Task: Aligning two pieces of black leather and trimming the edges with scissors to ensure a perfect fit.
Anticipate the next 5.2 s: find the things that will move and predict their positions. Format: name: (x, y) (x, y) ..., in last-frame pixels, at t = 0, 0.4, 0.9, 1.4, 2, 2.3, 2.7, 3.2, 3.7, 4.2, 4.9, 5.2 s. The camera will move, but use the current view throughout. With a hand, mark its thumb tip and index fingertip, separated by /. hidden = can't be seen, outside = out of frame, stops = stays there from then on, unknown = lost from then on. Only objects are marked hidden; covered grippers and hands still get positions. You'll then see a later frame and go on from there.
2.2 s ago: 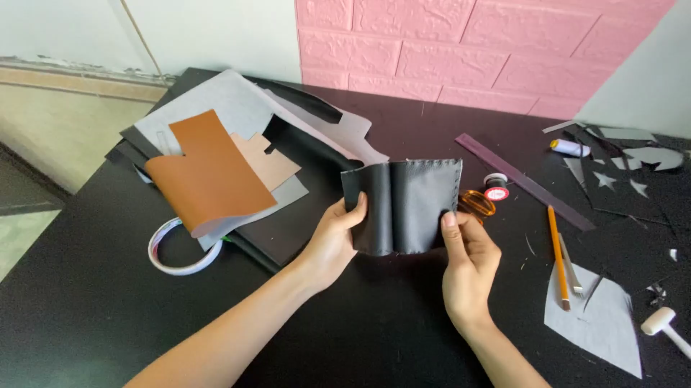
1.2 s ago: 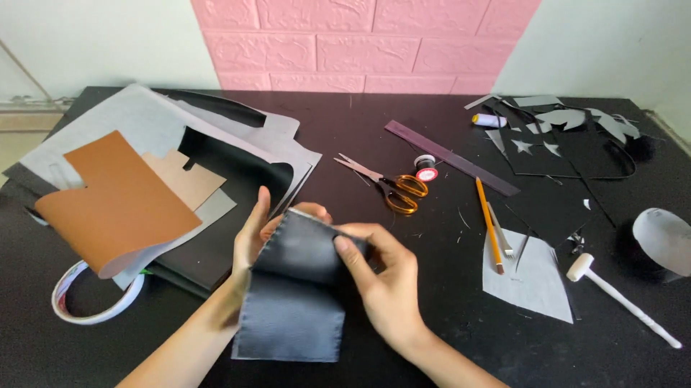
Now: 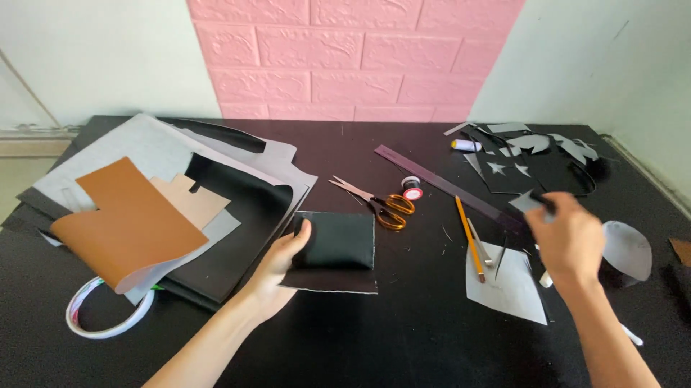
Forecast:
stitched black leather wallet: (334, 252) (326, 302) (326, 295) (334, 290) (340, 292) (340, 300) (343, 266) (346, 256) (345, 279) (349, 276) (352, 285) (355, 282)
rectangular black leather piece: (531, 207) (346, 246) (324, 231) (332, 231) (343, 228) (343, 237) (351, 286) (350, 283) (357, 235) (354, 212) (364, 215) (361, 216)
left hand: (308, 222)/(334, 234) (297, 223)/(334, 234) (321, 240)/(327, 239) (323, 241)/(330, 234) (334, 254)/(337, 251) (338, 264)/(338, 257) (344, 264)/(350, 249) (321, 246)/(337, 233) (310, 241)/(322, 246) (313, 237)/(321, 257) (313, 234)/(314, 263) (315, 239)/(316, 264)
right hand: (539, 209)/(546, 199) (391, 259)/(364, 264) (379, 261)/(329, 251) (354, 268)/(353, 242) (355, 263)/(354, 244) (351, 270)/(347, 249) (365, 268)/(359, 254) (374, 262)/(365, 246) (369, 254)/(365, 241) (374, 245)/(366, 243) (380, 256)/(371, 246) (380, 255)/(370, 247)

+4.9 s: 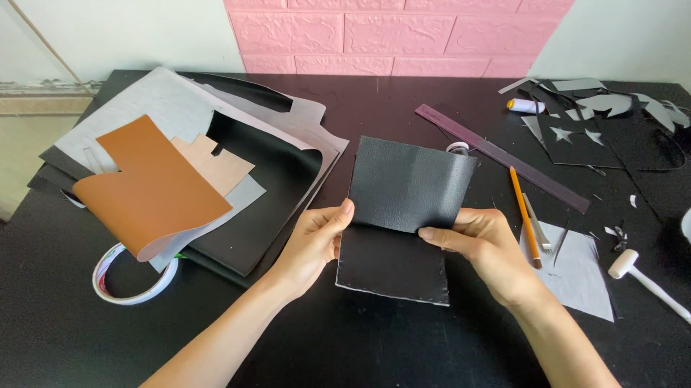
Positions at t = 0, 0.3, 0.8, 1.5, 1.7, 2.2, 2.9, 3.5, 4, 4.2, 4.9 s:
stitched black leather wallet: (391, 264) (394, 261) (397, 268) (394, 276) (394, 274) (390, 266) (389, 242) (388, 261) (395, 251) (381, 258) (361, 261)
rectangular black leather piece: (410, 186) (406, 188) (409, 196) (408, 212) (409, 215) (406, 223) (408, 261) (407, 232) (406, 194) (399, 205) (379, 240)
left hand: (349, 205)/(348, 237) (351, 211)/(351, 238) (354, 218)/(369, 227) (374, 237)/(379, 233) (372, 236)/(376, 232) (368, 229)/(373, 224) (345, 218)/(372, 207) (340, 212)/(368, 204) (352, 202)/(364, 193) (345, 203)/(353, 193) (341, 202)/(348, 208)
right hand: (424, 234)/(414, 222) (424, 232)/(412, 222) (411, 236)/(404, 224) (398, 240)/(396, 228) (401, 240)/(396, 225) (406, 240)/(400, 227) (418, 248)/(407, 227) (418, 238)/(397, 219) (426, 222)/(414, 222) (410, 229)/(401, 222) (405, 261)/(401, 253)

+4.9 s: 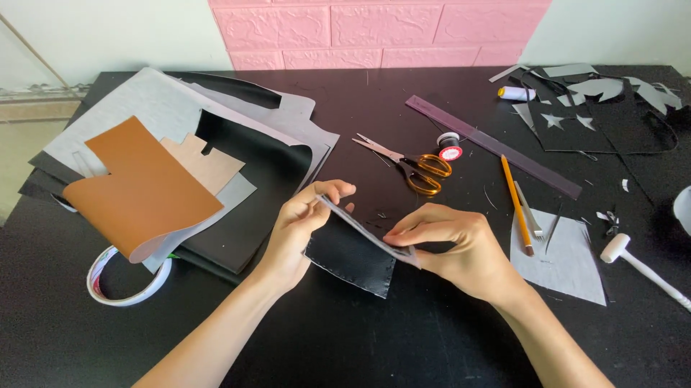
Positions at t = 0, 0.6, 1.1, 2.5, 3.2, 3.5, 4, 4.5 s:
stitched black leather wallet: (351, 254) (346, 247) (334, 254) (355, 212) (358, 209) (362, 209) (352, 209) (345, 198)
rectangular black leather piece: (368, 233) (335, 273) (312, 283) (317, 226) (325, 241) (339, 242) (399, 217) (412, 188)
left hand: (329, 196)/(337, 202) (322, 200)/(319, 219) (313, 212)/(308, 232) (297, 183)/(343, 176) (333, 213)/(357, 192) (355, 234)/(371, 193) (355, 222)/(367, 219) (339, 195)/(353, 211)
right hand: (394, 253)/(389, 245) (382, 277)/(363, 271) (364, 292)/(357, 287) (395, 222)/(390, 220) (400, 218)/(395, 206) (384, 230)/(385, 191) (396, 242)/(396, 247) (421, 186)/(404, 202)

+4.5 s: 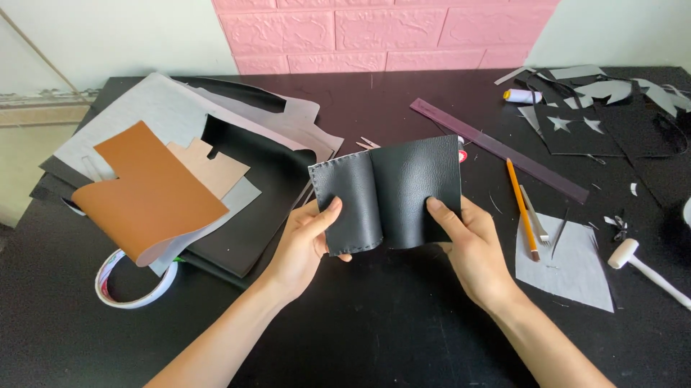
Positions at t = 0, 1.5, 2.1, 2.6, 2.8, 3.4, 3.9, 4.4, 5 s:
stitched black leather wallet: (349, 203) (385, 229) (383, 231) (374, 231) (371, 227) (393, 222) (375, 217) (362, 236) (362, 241)
rectangular black leather piece: (417, 193) (427, 198) (427, 200) (418, 218) (414, 209) (424, 183) (446, 188) (396, 220) (391, 219)
left hand: (343, 200)/(357, 215) (359, 217)/(354, 210) (354, 213)/(352, 207) (346, 208)/(345, 199) (343, 205)/(342, 195) (363, 221)/(365, 216) (354, 218)/(355, 208) (354, 220)/(363, 201) (343, 211)/(356, 205)
right hand: (425, 192)/(409, 208) (417, 213)/(396, 217) (415, 211)/(398, 216) (396, 224)/(388, 225) (402, 226)/(394, 235) (428, 206)/(424, 237) (479, 185)/(470, 205) (427, 211)/(426, 228) (410, 213)/(410, 213)

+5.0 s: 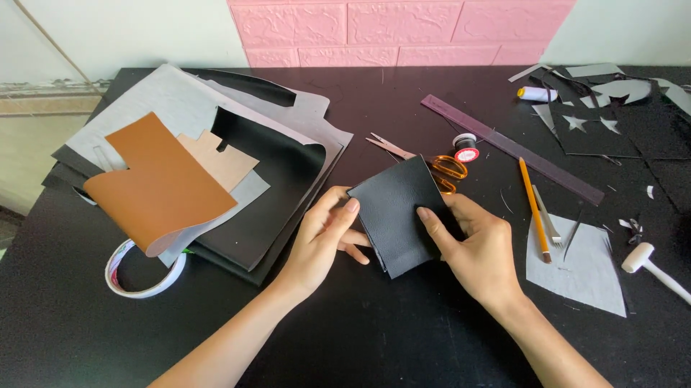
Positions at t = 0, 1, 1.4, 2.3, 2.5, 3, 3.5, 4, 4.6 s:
stitched black leather wallet: (373, 237) (377, 230) hidden hidden hidden hidden (385, 207) (394, 208) (394, 205)
rectangular black leather piece: (402, 216) (390, 185) (393, 184) (397, 185) (393, 186) (390, 185) (388, 180) (393, 190) (392, 187)
left hand: (354, 207)/(366, 201) (329, 196)/(340, 192) (331, 198)/(347, 194) (338, 195)/(354, 197) (335, 193)/(352, 198) (330, 191)/(346, 199) (349, 193)/(367, 213) stops
right hand: (421, 211)/(422, 210) (385, 241)/(385, 231) (387, 241)/(390, 234) (389, 240)/(402, 241) (387, 245)/(396, 236) (397, 244)/(398, 233) (435, 215)/(422, 197) (442, 215)/(431, 180) (444, 215)/(431, 191)

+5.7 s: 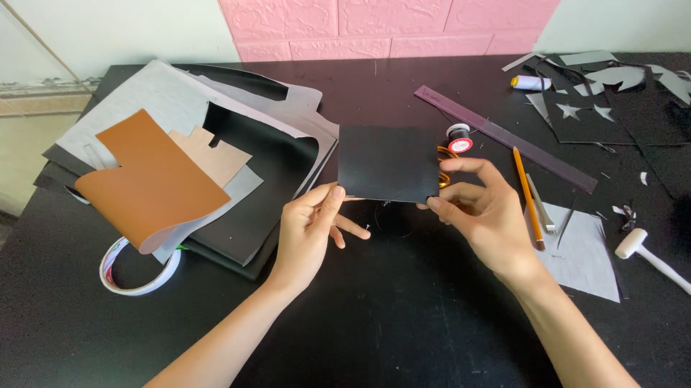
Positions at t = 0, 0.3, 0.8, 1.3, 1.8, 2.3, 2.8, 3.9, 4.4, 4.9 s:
stitched black leather wallet: hidden hidden (361, 189) (361, 188) (369, 205) (350, 194) (371, 199) (363, 243) (376, 217) (415, 181)
rectangular black leather piece: (389, 164) (397, 171) (398, 216) (479, 167) (417, 208) (454, 228) (467, 305) stops
left hand: (340, 195)/(356, 191) (348, 196)/(364, 188) (352, 221)/(364, 192) (340, 191)/(344, 172) (345, 188)/(350, 171) (323, 182)/(343, 178) (351, 190)/(364, 179) (347, 220)/(358, 213) (346, 194)/(355, 189) (226, 235)/(183, 184)
right hand: (432, 206)/(443, 167) (429, 203)/(434, 176) (411, 207)/(409, 197) (499, 171)/(496, 164) (413, 214)/(394, 193) (488, 199)/(471, 206) (412, 234)/(390, 216) (559, 140)/(539, 140) (469, 167)/(449, 178) (460, 183)/(445, 178)

